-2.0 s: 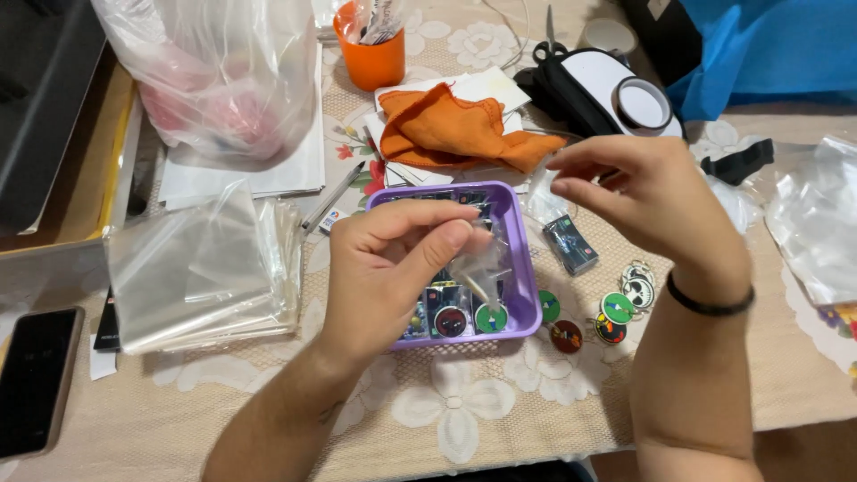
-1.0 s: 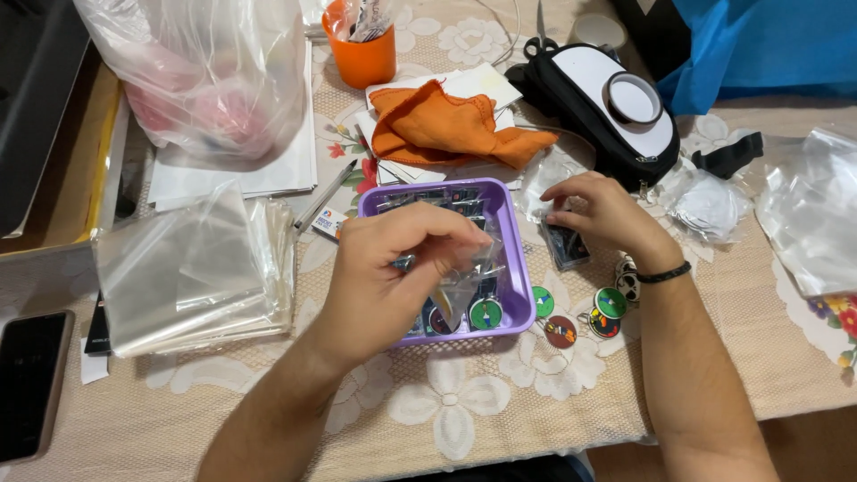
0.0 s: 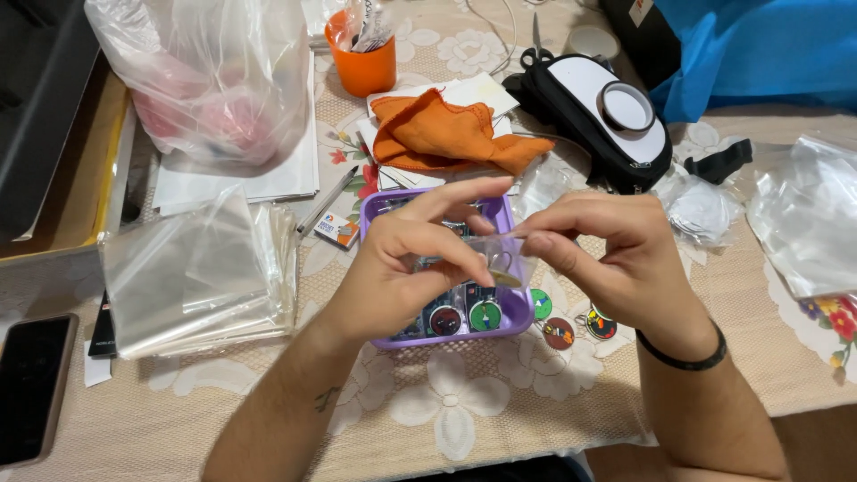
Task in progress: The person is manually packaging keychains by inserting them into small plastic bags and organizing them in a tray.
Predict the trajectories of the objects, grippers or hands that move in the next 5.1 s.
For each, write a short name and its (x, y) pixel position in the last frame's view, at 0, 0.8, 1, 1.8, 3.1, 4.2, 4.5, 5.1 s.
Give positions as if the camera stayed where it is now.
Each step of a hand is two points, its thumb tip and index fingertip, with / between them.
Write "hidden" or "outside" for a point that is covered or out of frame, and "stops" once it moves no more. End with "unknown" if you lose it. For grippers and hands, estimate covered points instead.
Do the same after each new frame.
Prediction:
small clear bag with yellow keychain: (498, 262) (479, 287) (474, 267) hidden hidden hidden (483, 268) (479, 247)
stack of dark cards in clear wrapper: hidden (554, 234) (555, 233) (477, 231) (472, 361) (503, 326) (562, 276) (558, 245)
left hand: (477, 267)/(489, 281) (490, 257)/(518, 255) (494, 252)/(505, 220) (498, 279)/(493, 187) (491, 389)/(444, 343) (501, 358)/(505, 329) (491, 281)/(515, 247) (461, 225)/(480, 199)
right hand: (526, 240)/(517, 240) (534, 250)/(571, 208) (542, 249)/(569, 213) (489, 273)/(557, 155) (512, 337)/(488, 321) (546, 318)/(532, 311) (594, 256)/(586, 247) (559, 167)/(561, 157)

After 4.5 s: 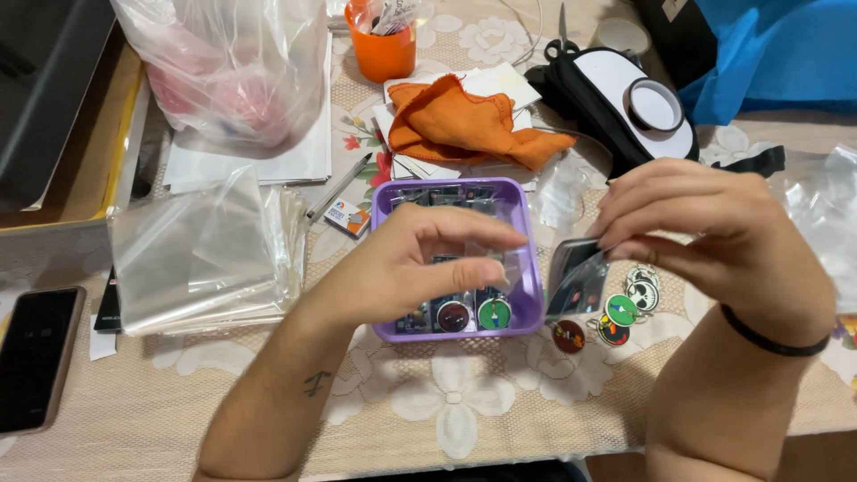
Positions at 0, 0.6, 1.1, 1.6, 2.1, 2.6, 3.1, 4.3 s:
small clear bag with yellow keychain: (493, 264) (491, 242) (485, 242) (505, 278) (490, 258) (503, 245) (512, 254) (493, 274)
stack of dark cards in clear wrapper: (577, 277) (576, 243) stops
dark printed card: hidden (556, 170) (599, 178) (529, 243) (502, 215) (584, 230) (573, 251) (517, 261)
left hand: (501, 278)/(528, 243) (473, 217)/(495, 191) (486, 237)/(486, 208) (512, 263)/(519, 260) (507, 242)/(505, 238) (496, 239)/(497, 229) (507, 256)/(505, 244) (524, 307)/(539, 230)
right hand: (610, 257)/(602, 248) (577, 163)/(579, 153) (642, 175)/(655, 171) (524, 237)/(541, 217) (518, 236)/(529, 235) (639, 221)/(658, 219) (638, 255)/(650, 251) (548, 256)/(551, 238)

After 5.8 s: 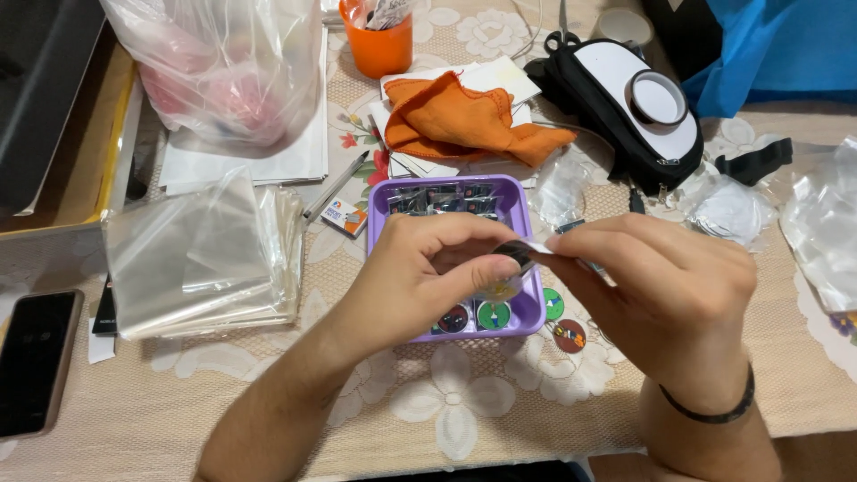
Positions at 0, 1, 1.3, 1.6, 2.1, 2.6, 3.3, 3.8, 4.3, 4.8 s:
small clear bag with yellow keychain: (501, 281) (494, 285) (488, 283) (482, 283) (485, 277) (479, 273) (486, 260) (477, 266) (475, 269) (489, 237)
dark printed card: (517, 253) (533, 250) (517, 248) (514, 249) (516, 246) (516, 243) (505, 236) (503, 244) (499, 243) (493, 229)
left hand: (513, 267)/(524, 246) (501, 258)/(509, 245) (495, 250)/(507, 223) (490, 244)/(488, 209) (490, 245)/(454, 131) (489, 242)/(453, 126) (490, 237)/(467, 140) (491, 236)/(486, 162) (488, 231)/(483, 174) (478, 218)/(466, 179)
right hand: (538, 243)/(560, 250) (567, 256)/(576, 245) (554, 256)/(555, 255) (543, 260)/(553, 263) (544, 240)/(552, 248) (536, 235)/(533, 246) (520, 235)/(534, 239) (521, 243)/(531, 245) (523, 250)/(510, 238) (519, 225)/(549, 160)

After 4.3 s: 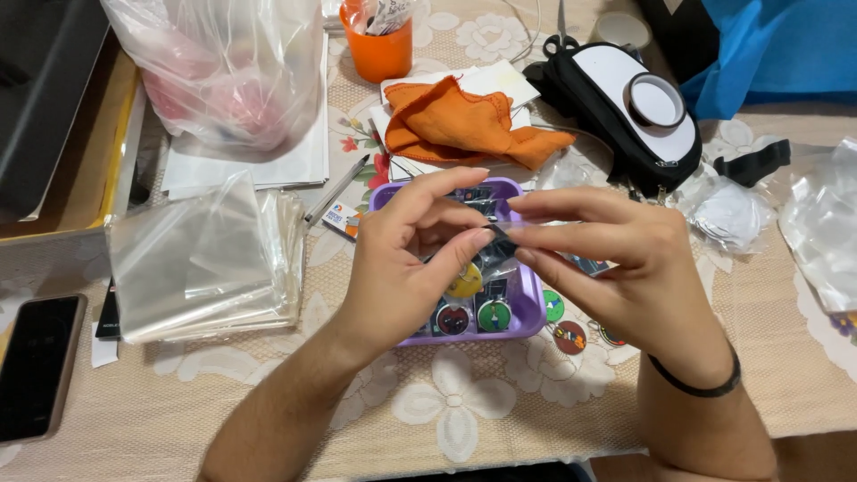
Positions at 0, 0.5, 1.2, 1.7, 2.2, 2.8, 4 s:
small clear bag with yellow keychain: (474, 270) (488, 239) (485, 238) (460, 251) (409, 306) (403, 310) (428, 321)
dark printed card: (498, 245) (492, 231) (489, 235) (470, 242) (416, 297) (411, 298) (410, 301)
left hand: (487, 234)/(482, 177) (477, 220)/(465, 182) (484, 222)/(483, 225) (457, 247)/(466, 235) (405, 296)/(403, 293) (400, 307)/(404, 278) (397, 323)/(394, 288)
right hand: (522, 252)/(508, 240) (518, 227)/(547, 163) (500, 254)/(500, 219) (488, 236)/(491, 232) (428, 291)/(424, 289) (427, 279)/(425, 277) (582, 214)/(589, 201)

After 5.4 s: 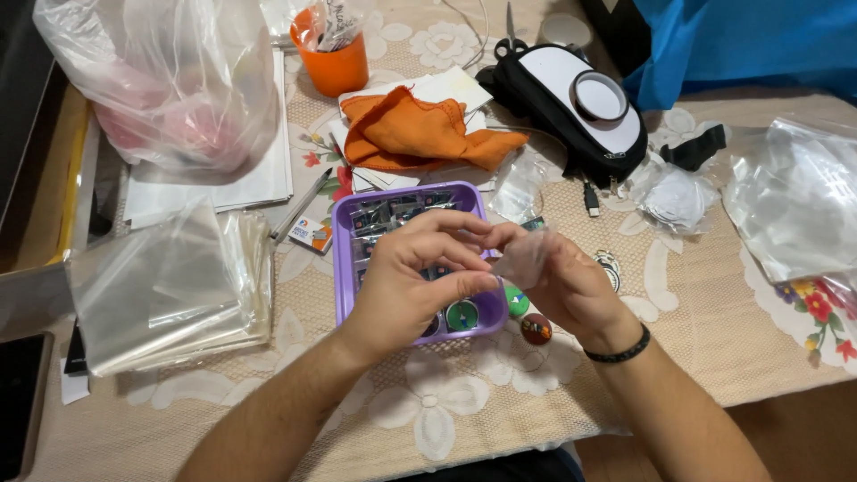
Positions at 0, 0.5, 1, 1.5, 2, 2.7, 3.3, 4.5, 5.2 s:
small empty clear bag: (522, 258) (492, 251) (507, 237) (484, 285) (436, 282) (494, 287) (475, 312) (480, 239) (476, 283)
round green keychain: (516, 301) (516, 301) (516, 301) (516, 301) (516, 301) (516, 301) (519, 291) (527, 253) (535, 294)
left hand: (497, 281)/(488, 273) (463, 239)/(455, 213) (456, 306)/(452, 242) (475, 279)/(482, 272) (457, 340)/(473, 305) (485, 290)/(485, 286) (478, 292)/(482, 289) (470, 259)/(469, 231) (471, 281)/(469, 256)
right hand: (554, 240)/(504, 261) (499, 276)/(495, 262) (529, 241)/(536, 213) (506, 295)/(508, 272) (489, 322)/(493, 317) (525, 275)/(525, 250) (515, 317)/(510, 288) (542, 263)/(560, 253) (584, 311)/(570, 297)

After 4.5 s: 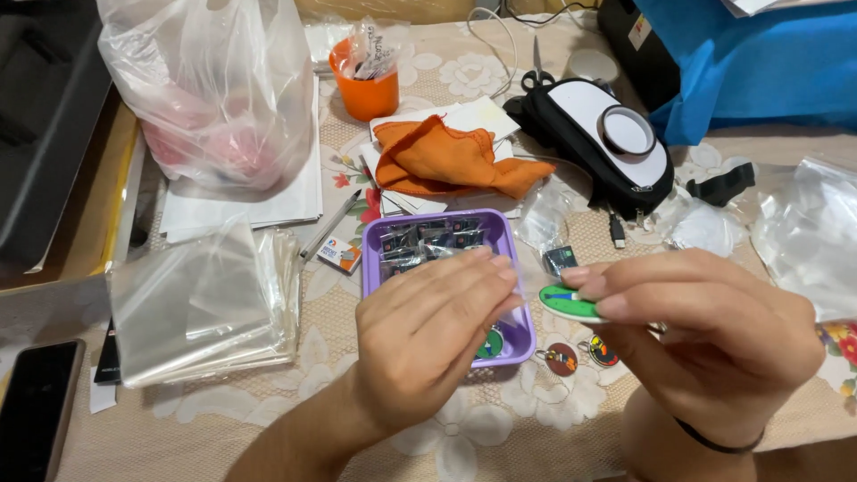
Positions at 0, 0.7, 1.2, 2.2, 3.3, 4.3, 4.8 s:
small empty clear bag: (525, 287) (521, 331) (522, 332) (531, 295) (521, 284) (472, 288) (471, 314)
round green keychain: (572, 303) (580, 345) (591, 349) (594, 298) (538, 300) hidden hidden
left hand: (515, 306)/(514, 278) (517, 329)/(514, 303) (525, 337)/(517, 308) (521, 305)/(513, 295) (511, 301)/(517, 282) (462, 303)/(465, 300) (470, 322)/(471, 321)
right hand: (586, 312)/(606, 304) (630, 365)/(617, 350) (637, 366)/(629, 355) (607, 306)/(637, 278) (585, 303)/(555, 311) (494, 313)/(484, 307) (483, 324)/(481, 319)

